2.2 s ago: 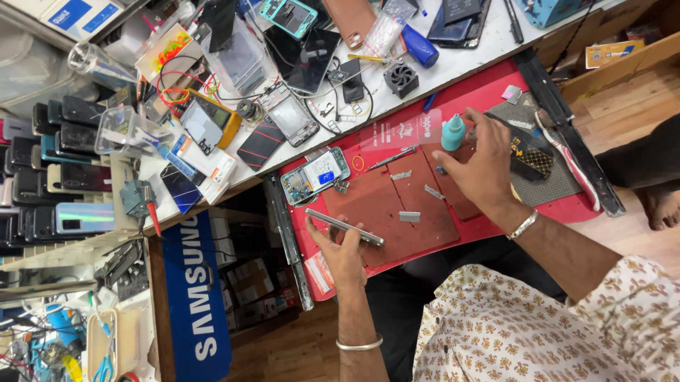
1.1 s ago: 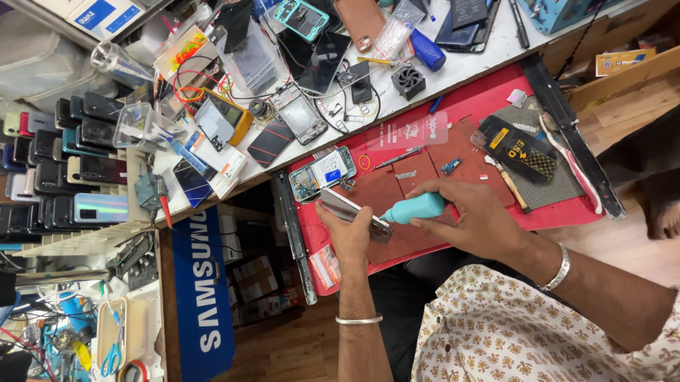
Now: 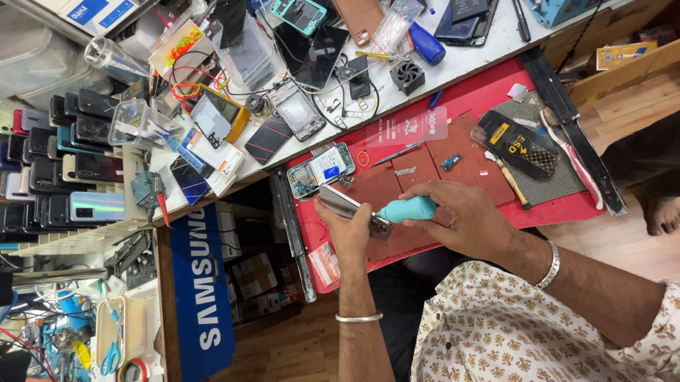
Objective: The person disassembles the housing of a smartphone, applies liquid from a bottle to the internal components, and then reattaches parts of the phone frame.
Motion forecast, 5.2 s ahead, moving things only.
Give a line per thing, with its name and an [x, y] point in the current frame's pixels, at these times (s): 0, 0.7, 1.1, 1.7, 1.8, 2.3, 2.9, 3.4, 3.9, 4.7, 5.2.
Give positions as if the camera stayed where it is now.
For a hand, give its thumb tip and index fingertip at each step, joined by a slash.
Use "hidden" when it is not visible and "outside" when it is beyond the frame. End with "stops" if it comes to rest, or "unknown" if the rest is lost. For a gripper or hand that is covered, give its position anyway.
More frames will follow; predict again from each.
teal squeeze bottle with nozzle: [409, 210] [412, 217] [413, 221] [417, 224] [418, 222] [455, 160] [425, 183] [418, 174] [413, 186] [407, 197] [406, 201]
left hand: [365, 206]/[318, 199] [366, 206]/[318, 198] [368, 206]/[316, 198] [368, 205]/[317, 197] [368, 207]/[319, 198] [372, 214]/[320, 199] [381, 220]/[320, 196] [380, 220]/[322, 196] [381, 220]/[321, 195] [381, 217]/[321, 194] [382, 214]/[321, 194]
right hand: [409, 225]/[408, 195] [411, 233]/[409, 205] [426, 233]/[410, 209] [422, 239]/[412, 209] [418, 240]/[412, 211] [466, 157]/[464, 146] [430, 187]/[432, 165] [429, 177]/[428, 168] [421, 191]/[421, 171] [407, 211]/[409, 182] [407, 215]/[408, 187]

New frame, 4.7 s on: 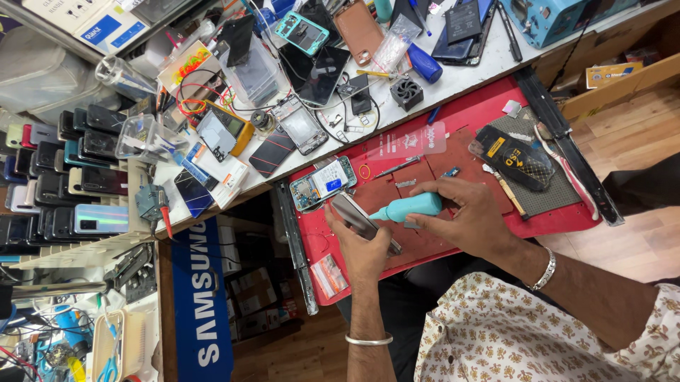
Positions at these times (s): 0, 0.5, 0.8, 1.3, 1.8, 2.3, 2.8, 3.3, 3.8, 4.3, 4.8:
teal squeeze bottle with nozzle: [411, 208] [410, 212] [410, 213] [412, 216] [428, 221] [430, 229] [430, 233] [430, 236] [432, 239] stops
right hand: [411, 221]/[413, 194] [411, 226]/[412, 198] [408, 226]/[411, 200] [410, 229]/[413, 202] [428, 233]/[431, 207] [430, 243]/[432, 217] [430, 248]/[430, 223] [431, 250]/[429, 223] [434, 255]/[430, 229] [436, 258]/[436, 231] [437, 258]/[437, 231]

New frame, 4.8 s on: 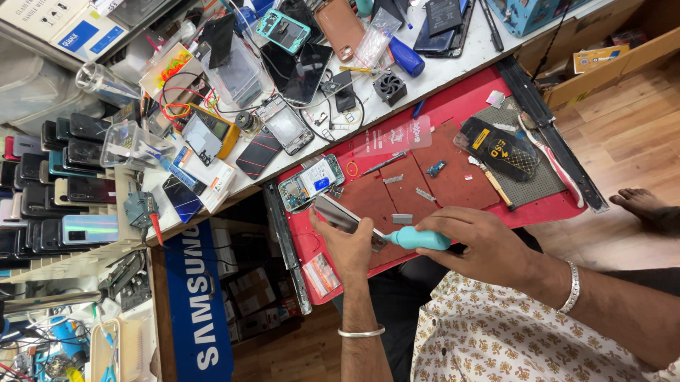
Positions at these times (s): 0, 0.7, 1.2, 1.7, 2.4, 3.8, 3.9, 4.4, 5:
silver-edged smartphone: [350, 221] [349, 221] [349, 221] [350, 221] [346, 220] [343, 236] stops
teal squeeze bottle with nozzle: [419, 240] [420, 240] [420, 239] [430, 232] [455, 44] [437, 55] stops
left hand: [364, 221]/[311, 208] [364, 220]/[311, 207] [364, 220]/[312, 208] [363, 222]/[312, 209] [361, 224]/[310, 208] [361, 234]/[299, 239] stops
right hand: [421, 255]/[419, 228] [423, 255]/[419, 229] [423, 254]/[419, 228] [434, 251]/[432, 225] [447, 66]/[450, 37] [405, 254]/[386, 236] [405, 257]/[384, 237] [407, 262]/[388, 235] [403, 264]/[387, 235]

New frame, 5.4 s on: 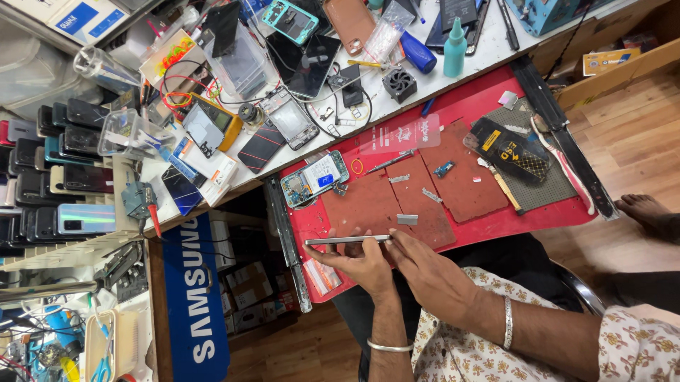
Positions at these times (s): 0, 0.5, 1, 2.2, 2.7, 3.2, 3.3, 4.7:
right hand: [413, 271]/[393, 240] [410, 270]/[393, 240] [410, 255]/[392, 242] [397, 243]/[390, 232] [400, 250]/[389, 238] [393, 252]/[388, 240] stops

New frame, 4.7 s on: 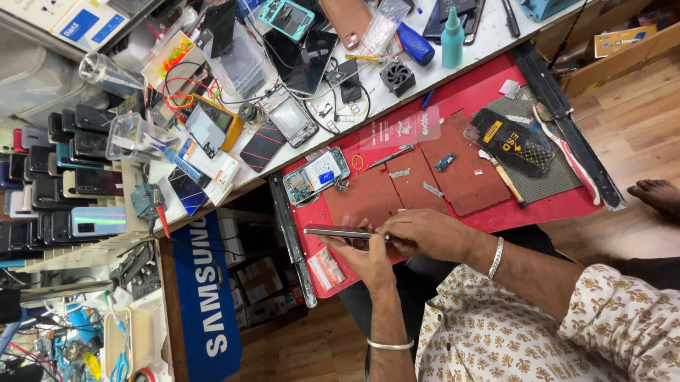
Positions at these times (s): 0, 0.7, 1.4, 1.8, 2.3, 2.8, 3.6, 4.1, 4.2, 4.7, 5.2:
teal squeeze bottle with nozzle: [452, 41] [452, 41] [452, 41] [451, 37] [443, 166] [434, 224] [423, 228] stops
left hand: [376, 233]/[318, 229] [374, 235]/[322, 230] [371, 232]/[324, 227] [365, 232]/[314, 231] [366, 232]/[317, 230] [361, 235]/[314, 231] stops
right hand: [397, 249]/[381, 232] [395, 249]/[385, 235] [468, 78]/[492, 46] [443, 58]/[459, 35] [452, 184]/[449, 155] [437, 245]/[427, 214] [429, 248]/[418, 218] stops

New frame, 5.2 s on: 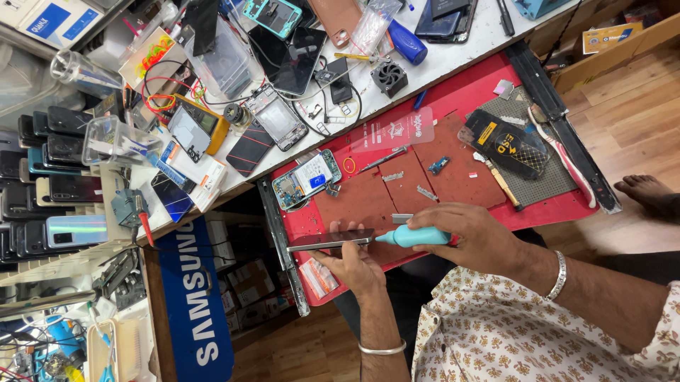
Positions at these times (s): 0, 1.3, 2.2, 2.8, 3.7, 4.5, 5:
right hand: [423, 251]/[412, 224] [421, 258]/[406, 232] stops

